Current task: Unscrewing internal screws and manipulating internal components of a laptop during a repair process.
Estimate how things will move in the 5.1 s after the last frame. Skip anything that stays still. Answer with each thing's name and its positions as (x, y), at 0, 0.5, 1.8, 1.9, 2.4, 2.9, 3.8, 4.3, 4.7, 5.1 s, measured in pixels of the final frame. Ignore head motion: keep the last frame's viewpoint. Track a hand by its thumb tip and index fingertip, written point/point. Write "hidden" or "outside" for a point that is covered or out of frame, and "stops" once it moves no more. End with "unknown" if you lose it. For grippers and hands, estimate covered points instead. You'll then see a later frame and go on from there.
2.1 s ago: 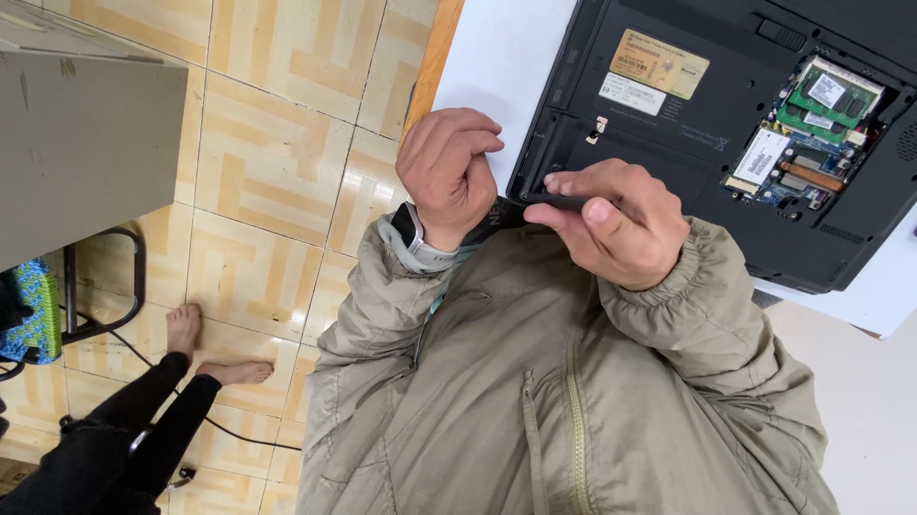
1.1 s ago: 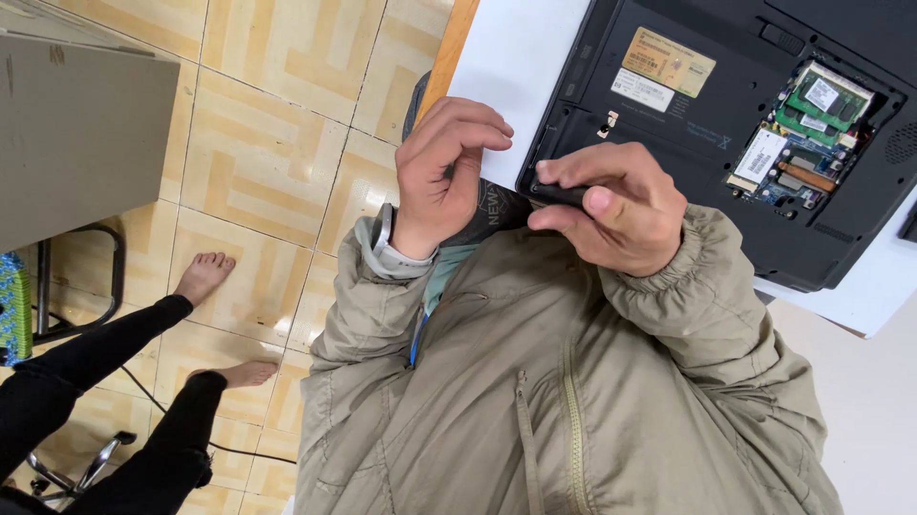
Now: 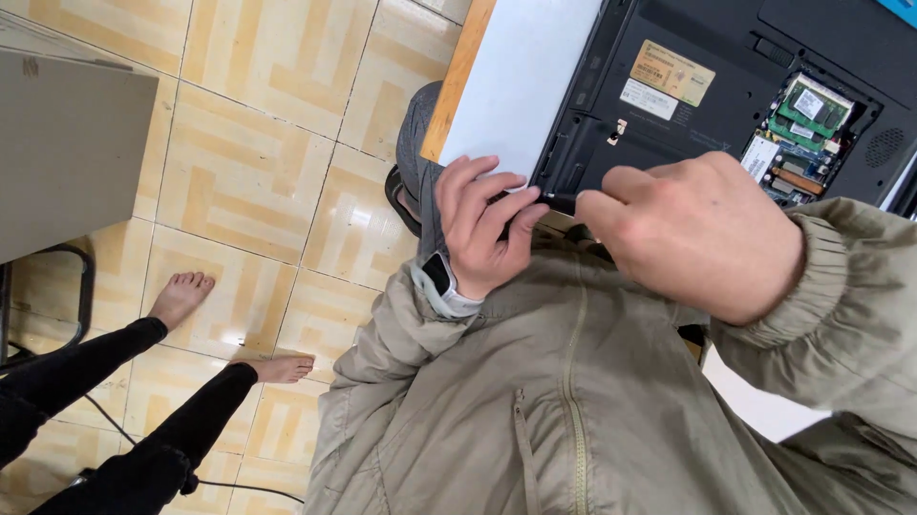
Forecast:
black precision screwdriver: (563, 203) (550, 207) (571, 182) (574, 181) (589, 178) (600, 175) hidden hidden (589, 187) (580, 184)
left hand: (538, 207)/(536, 197) (535, 211)/(536, 227) (555, 176)/(541, 189) (542, 167)/(547, 185) (533, 180)/(527, 193) (568, 185)/(558, 194) (568, 196)/(557, 194) (541, 168)/(552, 190) (550, 176)/(554, 185) (553, 185)/(552, 186)
right hand: (610, 203)/(628, 225) (572, 201)/(606, 222) (533, 195)/(537, 188) (587, 191)/(569, 219) (567, 205)/(540, 234) (570, 185)/(606, 168) (567, 192)/(585, 191) (596, 178)/(568, 197) (565, 213)/(585, 163) (589, 193)/(601, 181)

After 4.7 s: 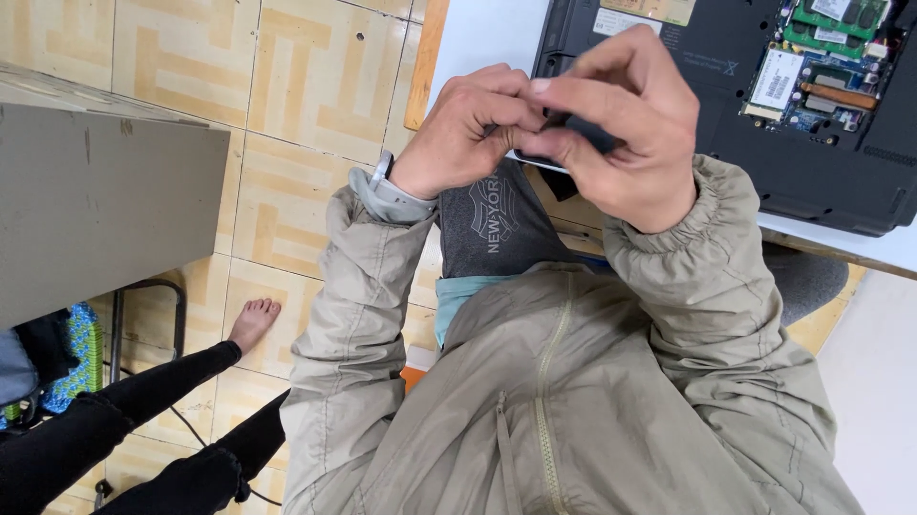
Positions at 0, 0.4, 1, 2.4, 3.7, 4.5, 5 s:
black precision screwdriver: (570, 123) (563, 123) (558, 116) (550, 134) (706, 94) (688, 213) (640, 237)
left hand: (540, 130)/(544, 137) (546, 140)/(542, 138) (540, 140)/(543, 136) (490, 63)/(508, 31) (407, 122)/(409, 110) (622, 250)/(615, 252) (622, 236)/(618, 225)
right hand: (534, 141)/(545, 81) (561, 119)/(569, 101) (553, 114)/(566, 89) (537, 136)/(566, 120) (728, 68)/(776, 33) (699, 217)/(730, 182) (660, 233)/(655, 234)

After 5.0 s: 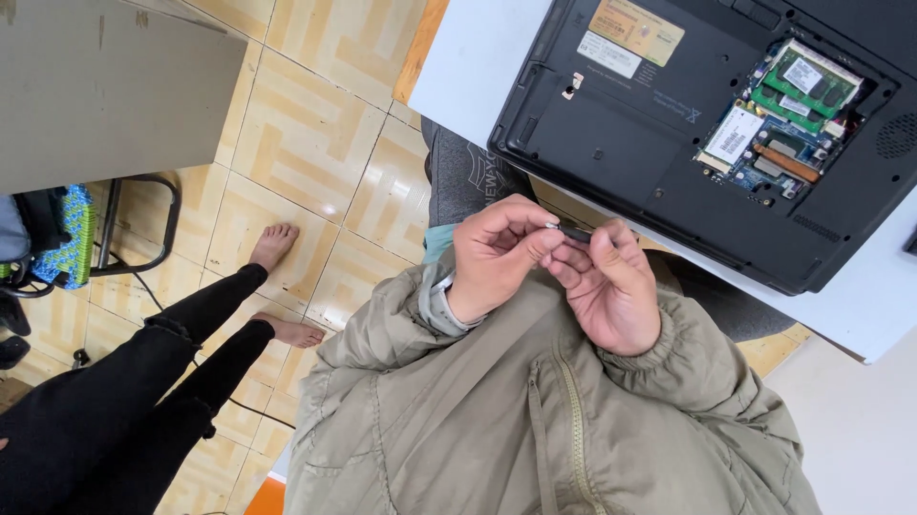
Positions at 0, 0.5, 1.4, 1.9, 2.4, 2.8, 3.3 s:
black precision screwdriver: (577, 235) (570, 232) (548, 217) (546, 210) (559, 201) (562, 199) (546, 187)
black screwdriver bit case: (911, 242) (911, 242) hidden hidden outside outside outside
left hand: (555, 230)/(554, 219) (559, 223)/(557, 212) (519, 201)/(516, 196) (514, 188)/(516, 183) (523, 264)/(499, 249) (545, 182)/(564, 227) (520, 167)/(524, 181)
right hand: (602, 236)/(598, 235) (579, 224)/(569, 242) (577, 224)/(557, 225) (573, 228)/(545, 222) outside outside outside

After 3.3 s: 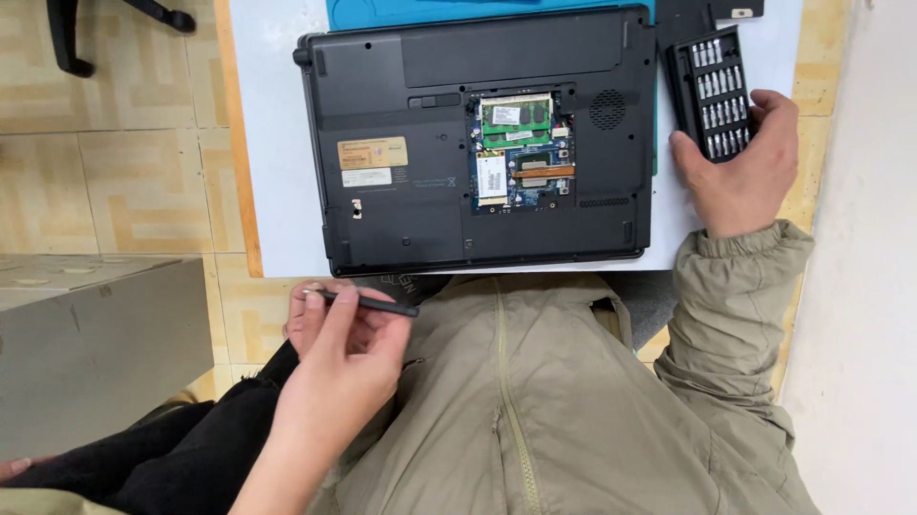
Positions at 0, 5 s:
black screwdriver bit case: (714, 97) (277, 192)
left hand: (335, 300)/(342, 309) (281, 205)/(273, 179)

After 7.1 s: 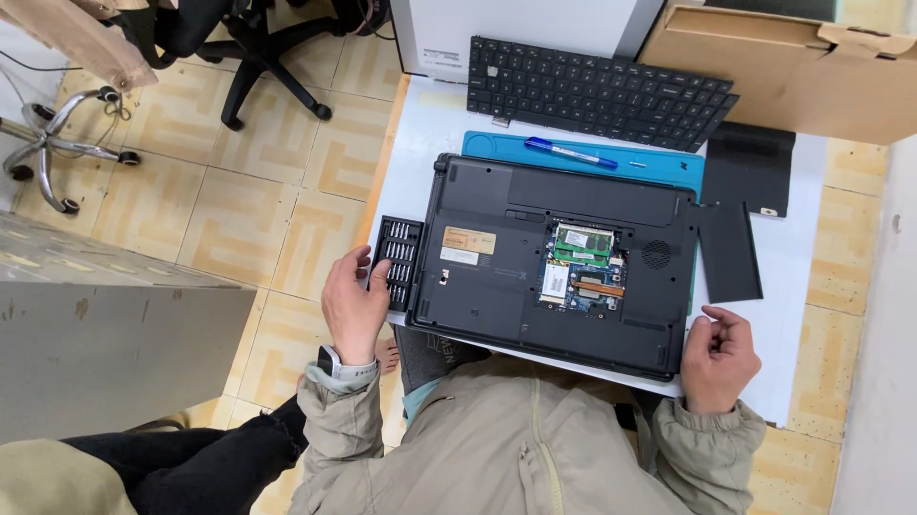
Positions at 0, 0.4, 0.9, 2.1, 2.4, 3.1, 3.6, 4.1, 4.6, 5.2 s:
black precision screwdriver: hidden hidden (363, 361) (390, 358) (391, 364) (558, 359) (557, 368) (553, 373) stops
left hand: (386, 262)/(367, 249) (340, 266)/(359, 273) (344, 387)/(348, 376) (375, 389)/(388, 373) (355, 367)/(381, 371) (561, 380)/(548, 359) (549, 363)/(546, 357) stops
right hand: (708, 318)/(705, 310) (705, 319)/(704, 312) (700, 318)/(699, 310) (409, 355)/(403, 349) (434, 338)/(429, 341) (568, 356)/(562, 351) (570, 360)/(569, 354) (564, 360)/(567, 358) (566, 360)/(567, 358) (573, 359)/(573, 361)

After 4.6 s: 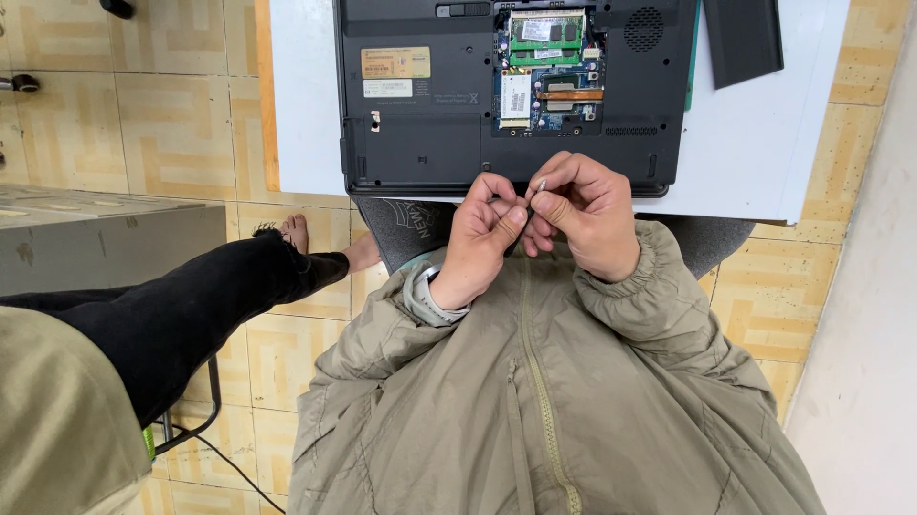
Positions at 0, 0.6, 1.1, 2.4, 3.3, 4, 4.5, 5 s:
black precision screwdriver: (527, 213) (532, 215) (572, 268) (663, 208) (666, 151) (647, 70) (630, 85) (615, 79)
left hand: (521, 206)/(514, 197) (524, 208)/(517, 200) (576, 264)/(578, 240) (602, 214)/(579, 206) (595, 161)/(594, 166) (316, 75)/(301, 72) (279, 88)/(278, 88) (278, 90)/(276, 89)
right hand: (536, 193)/(539, 191) (546, 191)/(546, 193) (596, 234)/(588, 239) (666, 232)/(731, 192) (634, 181)/(743, 132) (624, 80)/(701, 43) (606, 102)/(674, 58) (602, 102)/(646, 52)

